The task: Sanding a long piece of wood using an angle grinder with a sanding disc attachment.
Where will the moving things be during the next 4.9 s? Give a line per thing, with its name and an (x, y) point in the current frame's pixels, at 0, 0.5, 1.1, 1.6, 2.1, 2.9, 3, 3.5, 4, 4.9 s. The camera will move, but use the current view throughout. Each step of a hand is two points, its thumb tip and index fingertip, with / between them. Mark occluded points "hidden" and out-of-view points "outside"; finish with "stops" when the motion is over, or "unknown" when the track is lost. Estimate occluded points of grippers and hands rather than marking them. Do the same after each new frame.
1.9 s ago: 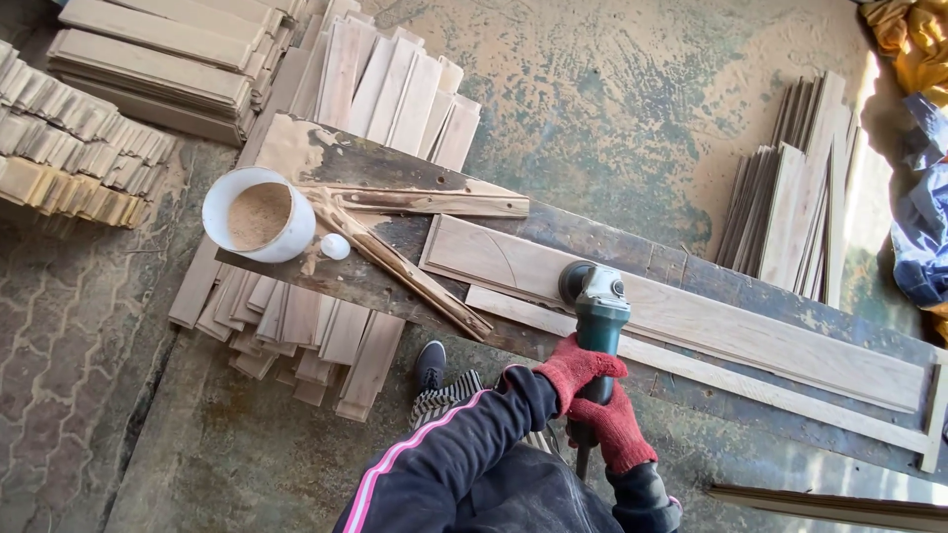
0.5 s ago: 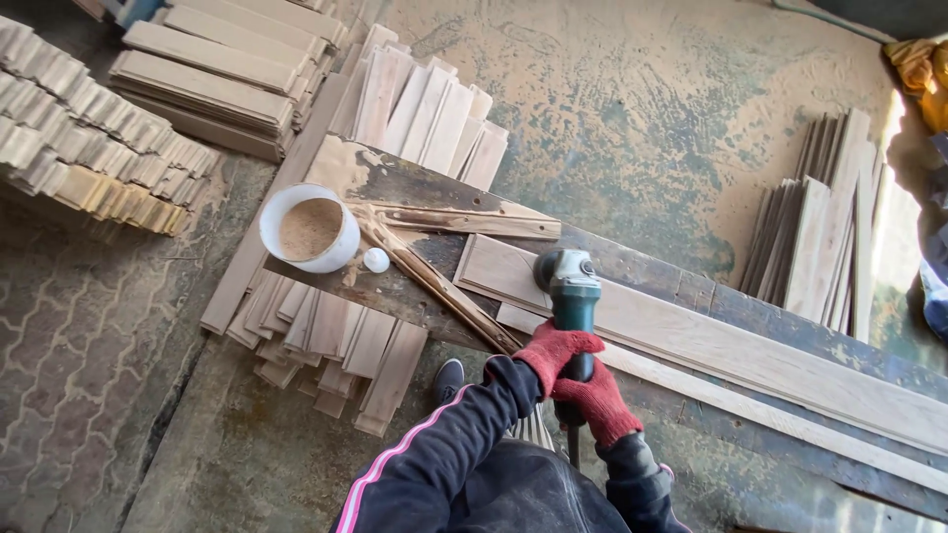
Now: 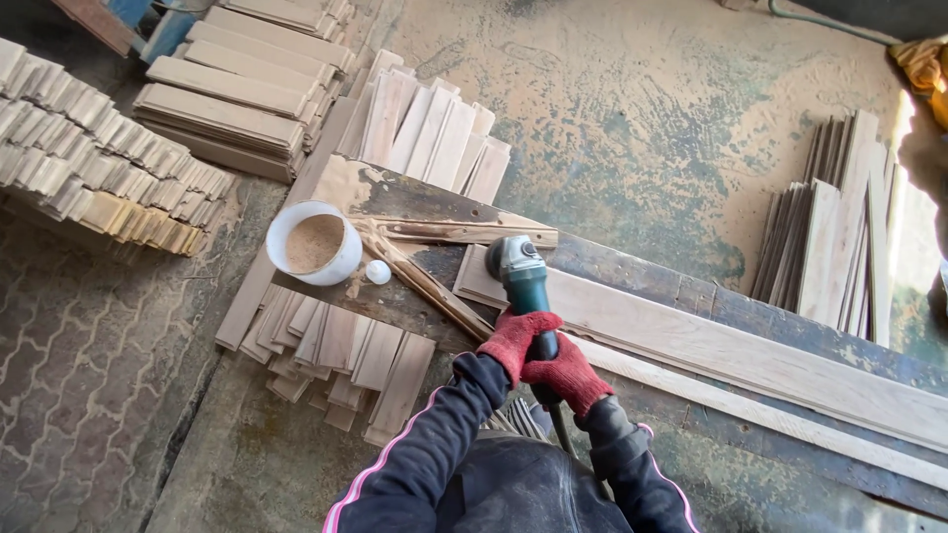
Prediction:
teal angle grinder with sanding disc: (526, 292) (676, 351) (552, 308) (514, 302) (548, 328) (631, 362) (614, 361) (560, 352) (688, 383) (499, 300)
left hand: (552, 319)/(533, 307) (693, 392)/(679, 380) (580, 341)/(562, 325) (538, 328)/(521, 317) (574, 357)/(554, 339) (653, 405)/(639, 386) (636, 404)/(622, 385) (592, 391)/(571, 368) (708, 426)/(687, 414) (526, 327)/(507, 316)
right hand: (512, 378)/(532, 356) (636, 416)/(639, 407) (524, 385)/(544, 370) (492, 392)/(514, 370) (525, 410)/(547, 388) (601, 438)/(610, 428) (585, 437)/(598, 425) (531, 435)/(554, 411) (647, 449)/(649, 436) (488, 392)/(508, 368)

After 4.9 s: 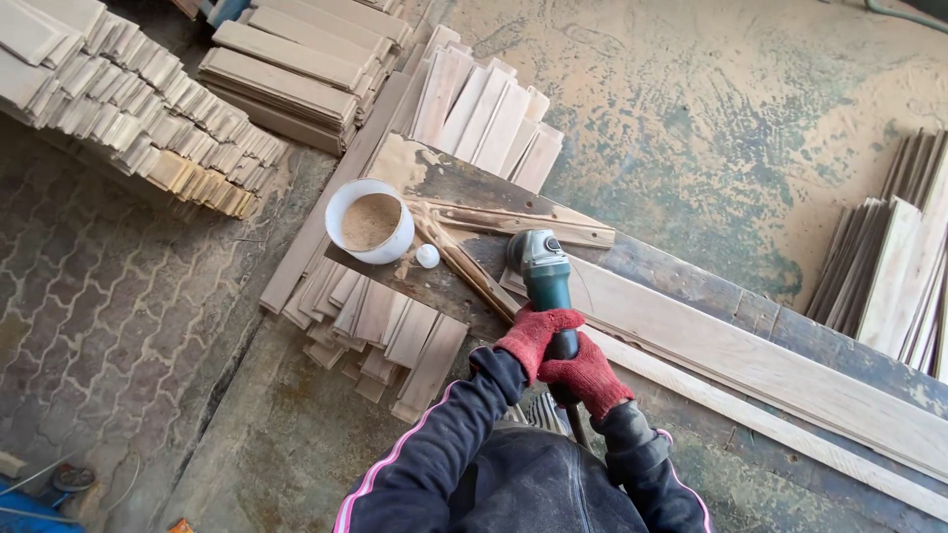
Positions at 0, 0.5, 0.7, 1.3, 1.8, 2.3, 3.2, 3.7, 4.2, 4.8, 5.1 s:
teal angle grinder with sanding disc: (548, 289) (625, 326) (611, 326) (552, 316) (664, 340) (558, 282) (700, 351) (605, 315) (654, 337) (712, 360) (710, 341)
left hand: (574, 319)/(554, 306) (647, 367)/(633, 351) (634, 366)/(620, 352) (587, 346)/(564, 333) (686, 384)/(670, 363) (578, 308)/(554, 302) (710, 396)/(692, 372) (624, 350)/(595, 334) (668, 376)/(650, 354) (718, 396)/(699, 373) (716, 376)/(692, 356)
right hand: (533, 380)/(552, 358) (599, 402)/(611, 392) (587, 401)/(599, 386) (539, 410)/(557, 384) (631, 412)/(640, 404) (545, 368)/(563, 341) (636, 403)/(656, 402) (576, 391)/(597, 369) (602, 400)/(622, 388) (660, 422)/(677, 411) (664, 408)/(681, 394)

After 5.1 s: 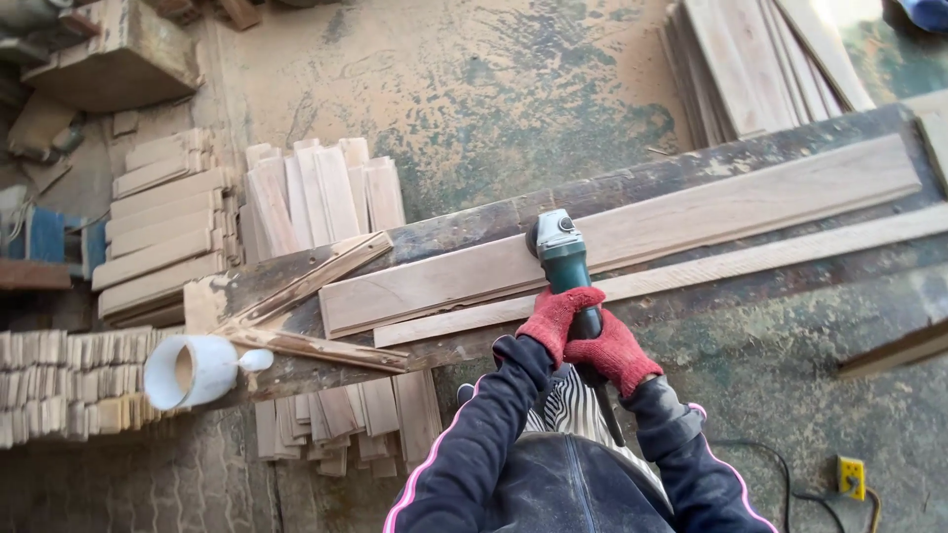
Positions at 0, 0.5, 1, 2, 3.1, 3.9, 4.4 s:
teal angle grinder with sanding disc: (566, 269) (500, 284) (464, 292) (474, 301) (475, 312) (479, 305) (497, 298)
left hand: (592, 295)/(575, 287) (528, 297)/(515, 293) (500, 307)/(489, 296) (497, 330)/(497, 314) (498, 340)/(497, 324) (497, 336)/(497, 319) (514, 332)/(514, 313)
right hand: (552, 358)/(574, 330) (501, 369)/(519, 341) (472, 373)/(486, 356) (489, 374)/(493, 363) (494, 386)/(500, 367) (498, 380)/(506, 364) (510, 372)/(520, 354)

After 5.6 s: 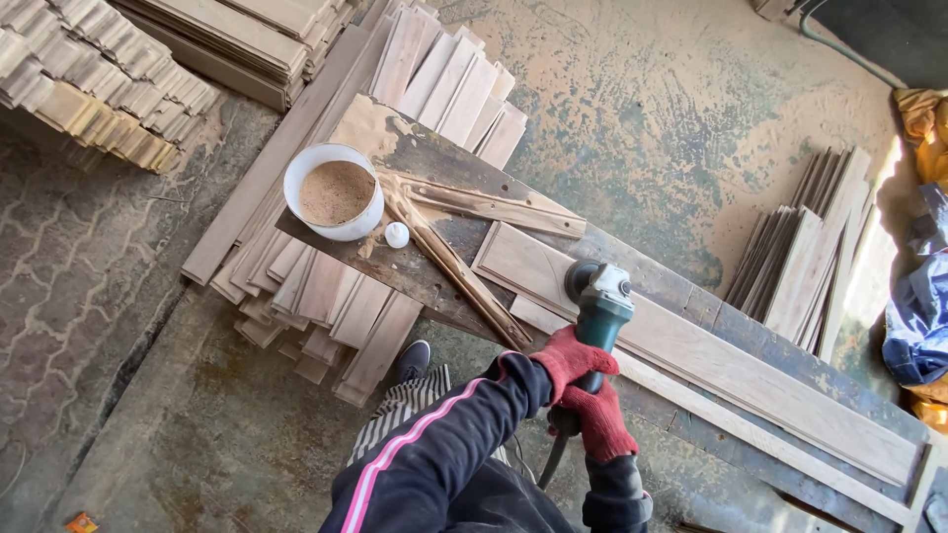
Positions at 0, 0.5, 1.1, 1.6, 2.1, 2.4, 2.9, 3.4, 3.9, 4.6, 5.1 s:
teal angle grinder with sanding disc: (598, 324) (588, 316) (543, 287) (705, 378) (604, 325) (568, 313) (589, 326) (508, 279) (572, 312) (610, 319) (571, 302)
left hand: (612, 368)/(598, 348) (611, 361)/(594, 333) (568, 330)/(550, 306) (717, 426)/(692, 401) (619, 371)/(607, 350) (584, 356)/(572, 334) (602, 370)/(589, 354) (530, 318)/(515, 300) (586, 355)/(571, 333) (622, 361)/(607, 343) (588, 343)/(577, 326)
right hand: (563, 392)/(565, 383) (543, 389)/(558, 377) (511, 371)/(526, 354) (653, 432)/(649, 427) (564, 393)/(573, 383) (535, 387)/(543, 375) (557, 400)/(560, 389) (484, 367)/(499, 351) (541, 385)/(545, 378) (573, 384)/(572, 377) (542, 374)/(547, 367)

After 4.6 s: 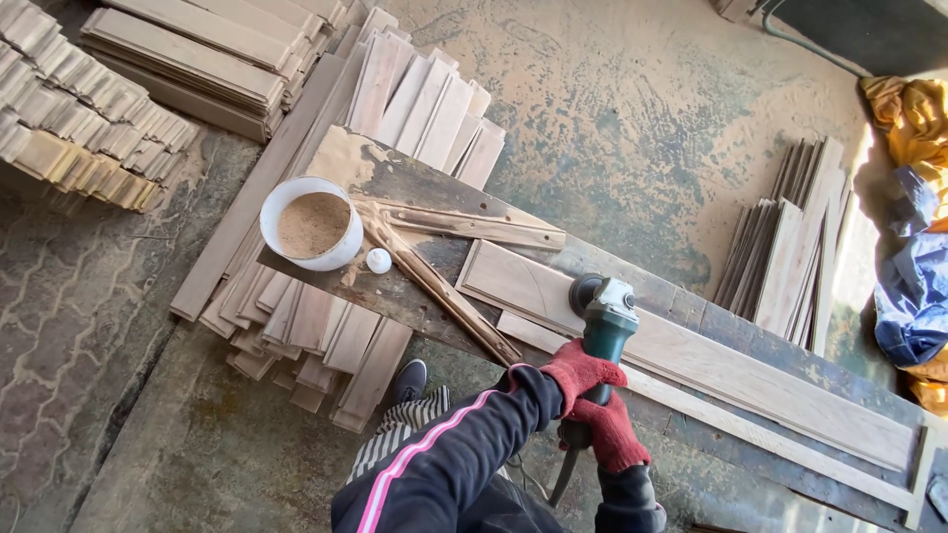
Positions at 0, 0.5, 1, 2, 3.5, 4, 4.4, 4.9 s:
teal angle grinder with sanding disc: (604, 338) (564, 323) (565, 329) (541, 326) (488, 303) (597, 351) (518, 299) (599, 332)
left hand: (619, 380)/(603, 361) (583, 363)/(572, 346) (582, 371)/(568, 356) (562, 368)/(547, 348) (516, 337)/(498, 320) (613, 392)/(591, 366) (545, 333)/(527, 316) (616, 370)/(601, 358)
right hand: (571, 406)/(571, 398) (540, 398)/(545, 390) (542, 404)/(543, 394) (521, 406)/(526, 393) (472, 395)/(485, 373) (546, 427)/(561, 414) (493, 387)/(505, 370) (569, 399)/(570, 392)

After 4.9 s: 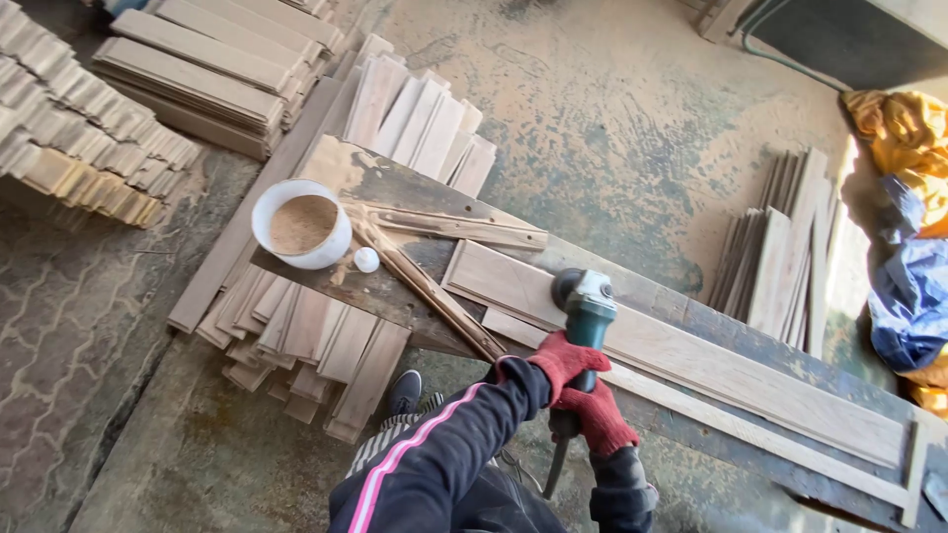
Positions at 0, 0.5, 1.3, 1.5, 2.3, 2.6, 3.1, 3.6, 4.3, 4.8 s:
teal angle grinder with sanding disc: (587, 327) (586, 329) (552, 333) (498, 317) (559, 329) (503, 294) (644, 349) (686, 371) (677, 371) (715, 396)
left hand: (603, 363)/(591, 354) (600, 367)/(589, 356) (568, 374)/(555, 360) (520, 353)/(509, 338) (575, 371)/(563, 353) (528, 328)/(510, 313) (665, 390)/(648, 378) (714, 412)/(687, 392) (706, 403)/(677, 382) (748, 432)/(715, 408)
right hand: (559, 395)/(560, 389) (555, 396)/(557, 391) (526, 406)/(531, 398) (481, 396)/(490, 382) (530, 401)/(534, 395) (482, 380)/(495, 363) (619, 419)/(616, 411) (667, 446)/(665, 437) (665, 454)/(659, 430) (687, 466)/(680, 445)

